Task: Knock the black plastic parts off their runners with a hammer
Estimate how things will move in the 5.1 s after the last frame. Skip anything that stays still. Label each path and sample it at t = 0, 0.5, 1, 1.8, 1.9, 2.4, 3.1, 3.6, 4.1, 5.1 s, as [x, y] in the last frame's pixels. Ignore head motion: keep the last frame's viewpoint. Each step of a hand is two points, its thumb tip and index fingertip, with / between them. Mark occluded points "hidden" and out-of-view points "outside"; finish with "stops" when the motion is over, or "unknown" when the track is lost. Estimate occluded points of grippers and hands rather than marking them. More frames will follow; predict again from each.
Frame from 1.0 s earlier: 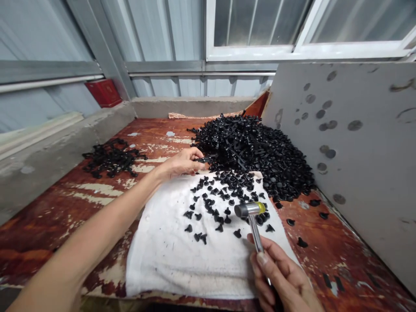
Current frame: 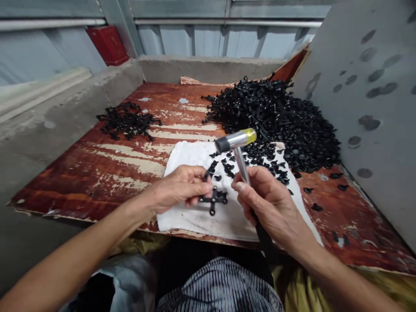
small hammer with yellow and black tips: [237, 147] [239, 169] [235, 178] [248, 181] [249, 180] [251, 180] [252, 180] [247, 181] [216, 158] [228, 149]
black plastic branched runner: [212, 196] [200, 168] [190, 170] [191, 169] [192, 168] stops
left hand: [219, 190]/[209, 190] [203, 167]/[197, 165] [190, 167]/[186, 166] [196, 167]/[188, 165] [196, 165]/[190, 164] [193, 163]/[189, 163] [194, 165]/[191, 165] [193, 164]/[191, 163] [195, 166]/[188, 164] [199, 165]/[195, 164]
right hand: [235, 182]/[236, 185] [247, 195]/[244, 197] [255, 204]/[243, 194] [261, 208]/[255, 204] [261, 208]/[254, 203] [264, 208]/[256, 205] [263, 208]/[257, 204] [263, 208]/[254, 196] [246, 188]/[223, 163] [233, 173]/[228, 170]

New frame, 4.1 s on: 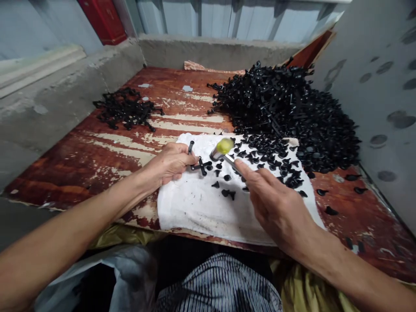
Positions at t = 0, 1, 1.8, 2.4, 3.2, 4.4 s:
small hammer with yellow and black tips: [225, 153] [240, 144] [234, 142] [249, 134] [277, 175] [275, 175]
black plastic branched runner: [198, 163] [200, 162] [218, 182] [228, 196] [208, 180] [196, 169]
left hand: [199, 160]/[193, 159] [205, 160]/[201, 160] [215, 174]/[204, 160] [230, 183]/[220, 200] [212, 165]/[204, 178] [204, 161]/[199, 170]
right hand: [258, 189]/[233, 160] [245, 172]/[238, 168] [229, 178]/[237, 179] [240, 173]/[245, 174] [268, 206]/[265, 207] [265, 206]/[263, 208]

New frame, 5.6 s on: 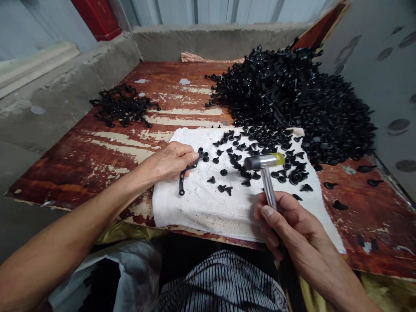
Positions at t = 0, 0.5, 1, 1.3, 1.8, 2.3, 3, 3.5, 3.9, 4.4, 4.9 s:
small hammer with yellow and black tips: [265, 169] [218, 143] [214, 146] [222, 141] [248, 157] [255, 156] [262, 153] [262, 153] [260, 152] [251, 159] [247, 158]
black plastic branched runner: [188, 168] [188, 169] [187, 169] [190, 169] [190, 165] [199, 172] [202, 185] [202, 186] [199, 190] [204, 185] [207, 186]
left hand: [196, 157]/[190, 168] [195, 158]/[187, 167] [194, 159]/[187, 168] [193, 158]/[194, 147] [193, 172]/[199, 162] [192, 168]/[193, 173] [216, 172]/[211, 180] [217, 171]/[213, 179] [217, 172]/[210, 180] stops
right hand: [261, 204]/[255, 202] [249, 180]/[225, 150] [248, 179]/[224, 152] [251, 175]/[231, 150] [263, 189]/[253, 166] [268, 186]/[258, 165] [272, 184]/[264, 164] [273, 183]/[263, 163] [272, 186]/[262, 163] [280, 206]/[258, 167] [275, 202]/[251, 168]

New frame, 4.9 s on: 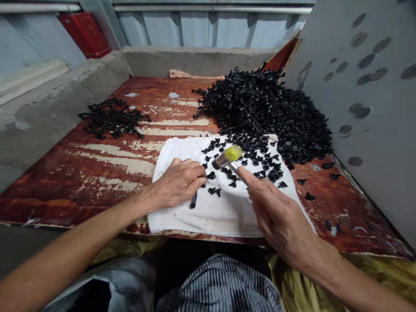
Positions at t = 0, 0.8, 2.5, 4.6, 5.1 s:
small hammer with yellow and black tips: [229, 161] [205, 179] [236, 168] [254, 161] [228, 184]
black plastic branched runner: [197, 190] [182, 176] [197, 176] hidden hidden
black plastic branched runner: hidden hidden hidden [184, 155] [173, 185]
left hand: [206, 177]/[199, 184] [180, 178]/[183, 178] [198, 178]/[194, 184] [184, 161]/[182, 157] [170, 193]/[169, 189]
right hand: [255, 197]/[233, 170] [245, 208]/[218, 183] [257, 212]/[234, 177] [258, 188]/[248, 184] [257, 217]/[239, 192]

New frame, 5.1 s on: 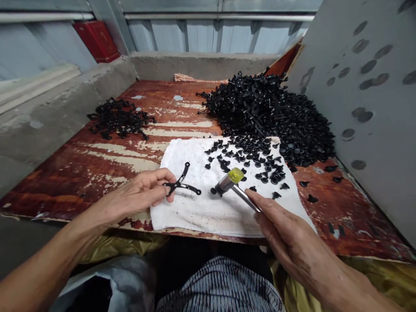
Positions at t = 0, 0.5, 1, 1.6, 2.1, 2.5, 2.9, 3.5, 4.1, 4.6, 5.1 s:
small hammer with yellow and black tips: [232, 185] [222, 162] [249, 152] [227, 159] [205, 157] [206, 162] [248, 164] [247, 171] [247, 171] [235, 176] [223, 180]
black plastic branched runner: [179, 184] [182, 188] [210, 185] [203, 205] [203, 202] [199, 218] [190, 201] stops
left hand: [175, 191]/[174, 188] [181, 192]/[176, 200] [194, 180]/[186, 176] [211, 202]/[209, 213] [202, 210]/[199, 222] [199, 209]/[197, 223] [194, 192]/[186, 202] [196, 189]/[192, 200] [198, 191]/[194, 201] [196, 188]/[188, 198] [195, 191]/[186, 200]
right hand: [261, 218]/[242, 192] [231, 189]/[223, 189] [234, 188]/[241, 193] [221, 195]/[221, 197] [205, 197]/[204, 194] [205, 198]/[204, 200] [236, 200]/[237, 197] [238, 203]/[239, 201] [237, 202]/[238, 201] unknown

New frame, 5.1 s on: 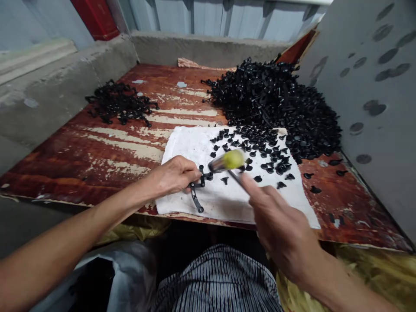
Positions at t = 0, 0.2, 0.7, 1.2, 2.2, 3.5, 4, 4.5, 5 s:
small hammer with yellow and black tips: [229, 166] [238, 166] [227, 154] [237, 137] [256, 149] [239, 157] [227, 144] [236, 154] [236, 158]
black plastic branched runner: [196, 184] [194, 182] [193, 179] [213, 178] [208, 169] [207, 170] [199, 167] stops
left hand: [200, 177]/[190, 186] [197, 174]/[190, 183] [197, 171]/[183, 178] [218, 167]/[206, 152] [209, 164]/[209, 166] [214, 166]/[206, 165] [205, 155]/[196, 161] [202, 160]/[194, 168] [201, 159]/[198, 169]
right hand: [253, 205]/[237, 170] [268, 207]/[249, 171] [253, 184]/[237, 161] [231, 167]/[234, 172] [251, 178]/[250, 183] [268, 197]/[250, 161] [255, 171]/[235, 150] [255, 179]/[240, 159] [256, 184]/[242, 164]

